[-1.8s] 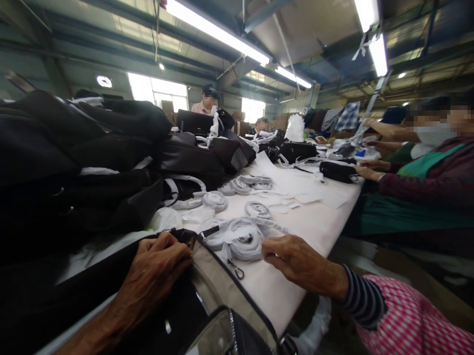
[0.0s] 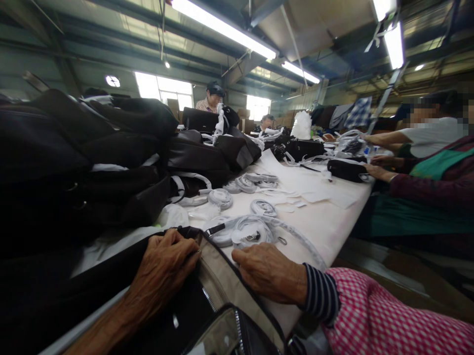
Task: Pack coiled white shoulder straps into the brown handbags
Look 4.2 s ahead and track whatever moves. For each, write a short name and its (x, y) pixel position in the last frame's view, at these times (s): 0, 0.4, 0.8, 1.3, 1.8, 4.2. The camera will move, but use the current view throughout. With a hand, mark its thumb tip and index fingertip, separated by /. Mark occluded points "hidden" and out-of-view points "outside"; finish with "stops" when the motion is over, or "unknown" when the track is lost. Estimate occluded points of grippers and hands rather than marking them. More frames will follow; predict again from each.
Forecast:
brown handbag with beige lining: (185, 298) (184, 292) (173, 304) (155, 323) (159, 321) (196, 267)
right hand: (244, 268)/(240, 267) (245, 265)/(241, 264) (237, 251)/(239, 249) (215, 268)/(211, 273) (216, 269)/(213, 277) (208, 232)/(210, 233)

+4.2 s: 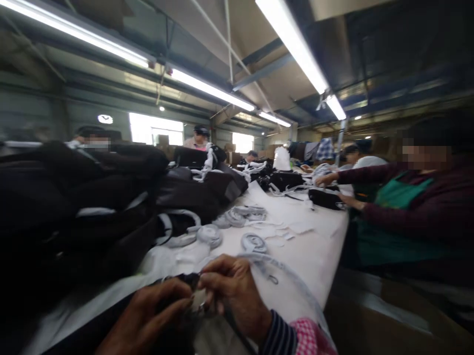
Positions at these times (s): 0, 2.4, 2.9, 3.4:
brown handbag with beige lining: (185, 325) (125, 317) outside outside
left hand: (190, 300)/(184, 320) (193, 300)/(183, 312) (187, 309)/(192, 304) outside

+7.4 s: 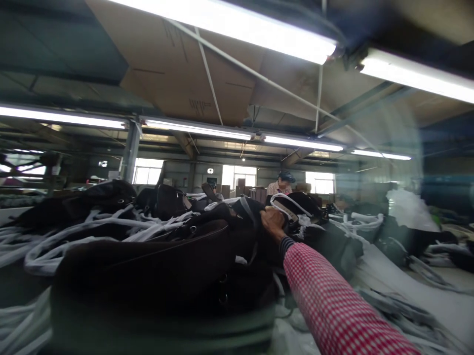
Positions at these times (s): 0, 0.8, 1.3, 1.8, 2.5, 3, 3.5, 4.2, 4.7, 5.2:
brown handbag with wrapped handles: (248, 225) (401, 243) outside outside outside outside hidden hidden hidden hidden
right hand: (260, 211)/(263, 214) outside outside outside outside outside unknown

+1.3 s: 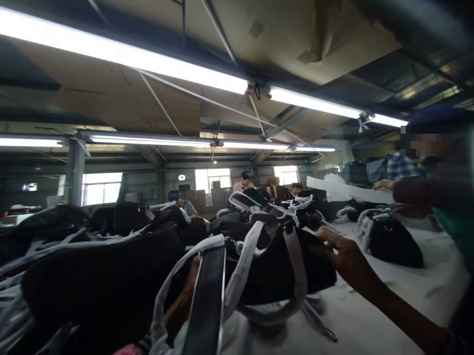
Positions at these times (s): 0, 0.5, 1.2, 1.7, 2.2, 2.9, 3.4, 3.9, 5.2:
brown handbag with wrapped handles: (263, 271) outside outside outside outside outside (224, 343) outside hidden
right hand: (310, 245)/(311, 251) (278, 298)/(266, 288) (282, 312)/(270, 295) (291, 301)/(273, 292) outside (262, 279)/(261, 281) (258, 246)/(256, 268) outside/(283, 338) unknown

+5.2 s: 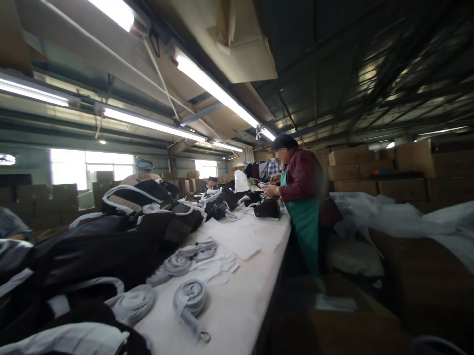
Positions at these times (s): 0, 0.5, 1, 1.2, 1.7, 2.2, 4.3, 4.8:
brown handbag with wrapped handles: hidden (98, 349) outside outside outside outside hidden hidden

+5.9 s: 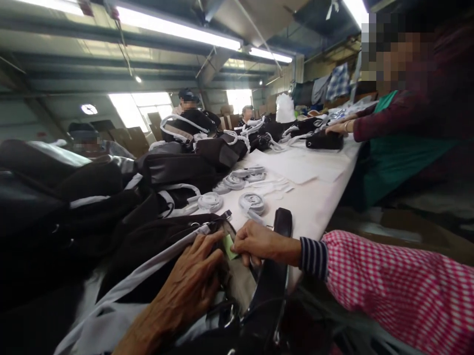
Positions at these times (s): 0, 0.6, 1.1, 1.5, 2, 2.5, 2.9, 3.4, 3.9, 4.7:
brown handbag with wrapped handles: (181, 276) (173, 285) (172, 286) (166, 286) (173, 282) (177, 276) (176, 282) (172, 279) (179, 271) (171, 271)
left hand: (212, 272)/(224, 268) (210, 274)/(230, 261) (214, 270)/(229, 262) (212, 263)/(217, 261) (213, 266)/(224, 261) (215, 265)/(223, 257) (215, 269)/(224, 250) (211, 264)/(220, 266) (215, 235)/(224, 231) (215, 238)/(217, 247)

